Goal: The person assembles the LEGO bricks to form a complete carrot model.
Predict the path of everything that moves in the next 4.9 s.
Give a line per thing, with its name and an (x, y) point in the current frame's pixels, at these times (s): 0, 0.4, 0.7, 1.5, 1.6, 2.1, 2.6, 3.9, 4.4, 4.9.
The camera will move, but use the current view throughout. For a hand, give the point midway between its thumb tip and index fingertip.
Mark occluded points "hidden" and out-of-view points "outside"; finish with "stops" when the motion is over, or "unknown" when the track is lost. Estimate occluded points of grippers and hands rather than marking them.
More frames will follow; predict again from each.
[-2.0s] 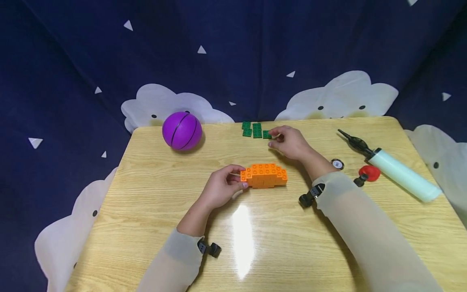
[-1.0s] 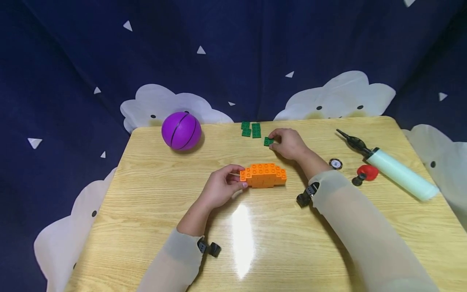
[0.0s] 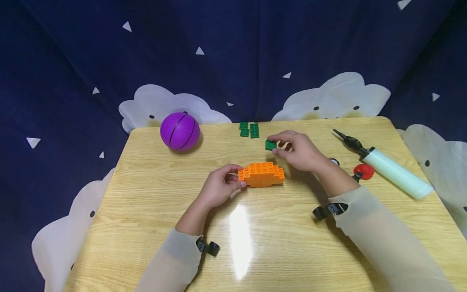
green LEGO brick: (271, 145) (272, 152) (273, 159) (274, 167) stops
green LEGO brick: (255, 135) (255, 135) (255, 135) (255, 135) (255, 135) (255, 135) (255, 135) (255, 135) (256, 138) (260, 146)
right hand: (273, 145) (273, 152) (274, 158) (274, 167) (274, 167) (273, 167) (275, 156) (261, 139) (259, 142) (264, 146)

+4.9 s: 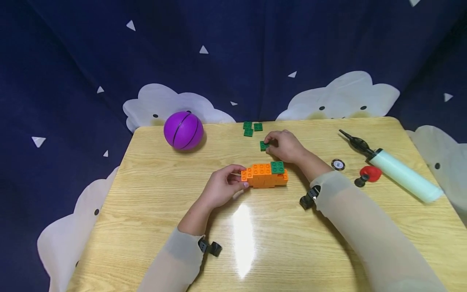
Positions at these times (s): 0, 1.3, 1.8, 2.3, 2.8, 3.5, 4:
green LEGO brick: (264, 146) (265, 154) (264, 164) (265, 168) stops
right hand: (268, 147) (266, 154) (266, 165) (265, 168) (265, 169) (281, 174) (285, 175)

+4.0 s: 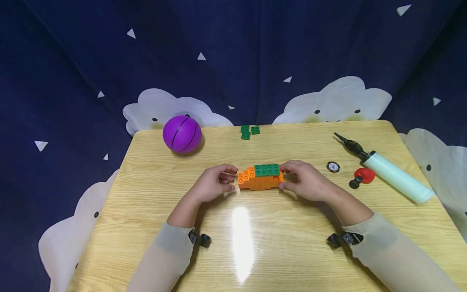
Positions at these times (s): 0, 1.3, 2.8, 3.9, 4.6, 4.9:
green LEGO brick: (246, 135) (246, 135) (241, 147) (242, 165) (249, 170) (249, 169)
left hand: (238, 179) (244, 140) (241, 147) (244, 167) (252, 171) (253, 170)

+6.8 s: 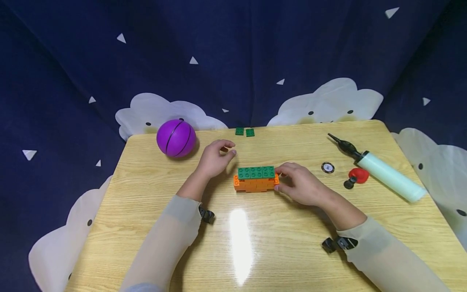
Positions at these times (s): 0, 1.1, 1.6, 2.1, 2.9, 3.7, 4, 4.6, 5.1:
green LEGO brick: (239, 131) (239, 131) (240, 138) (236, 148) (232, 152) (229, 161) (232, 168) (238, 172) (238, 172)
left hand: (237, 148) (240, 136) (239, 140) (236, 150) (235, 151) (233, 161) (237, 168) (244, 173) (244, 172)

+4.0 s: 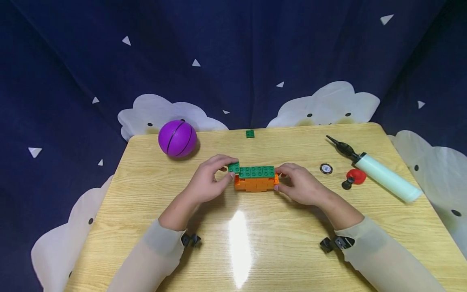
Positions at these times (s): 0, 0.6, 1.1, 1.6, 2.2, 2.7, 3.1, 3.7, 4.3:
left hand: (238, 167) (244, 172) (244, 171) (245, 171) (244, 172) (238, 181) stops
right hand: (276, 178) (276, 178) (276, 178) (276, 178) (276, 178) (275, 178) (276, 179) (274, 165) (263, 151)

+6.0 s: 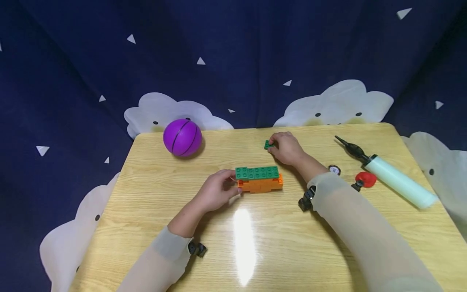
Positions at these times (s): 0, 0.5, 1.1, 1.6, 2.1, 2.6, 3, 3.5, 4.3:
green LEGO brick: (272, 172) (272, 172) (272, 172) (272, 172) (272, 172) (272, 172) (272, 172) (272, 172) (272, 159)
green LEGO brick: (260, 173) (260, 173) (260, 173) (260, 173) (260, 173) (260, 173) (260, 173) (260, 173) (261, 159)
green LEGO brick: (250, 174) (250, 174) (250, 174) (250, 174) (250, 174) (250, 174) (250, 174) (250, 174) (250, 160)
green LEGO brick: (242, 173) (242, 173) (242, 173) (242, 173) (242, 173) (242, 173) (242, 173) (242, 173) (244, 157)
green LEGO brick: (269, 145) (279, 151) (284, 159) (281, 169) (280, 171) (280, 172) (280, 171) (281, 170) (278, 155)
right hand: (271, 146) (279, 150) (283, 159) (278, 168) (278, 172) (278, 172) (279, 171) (285, 187) (282, 176)

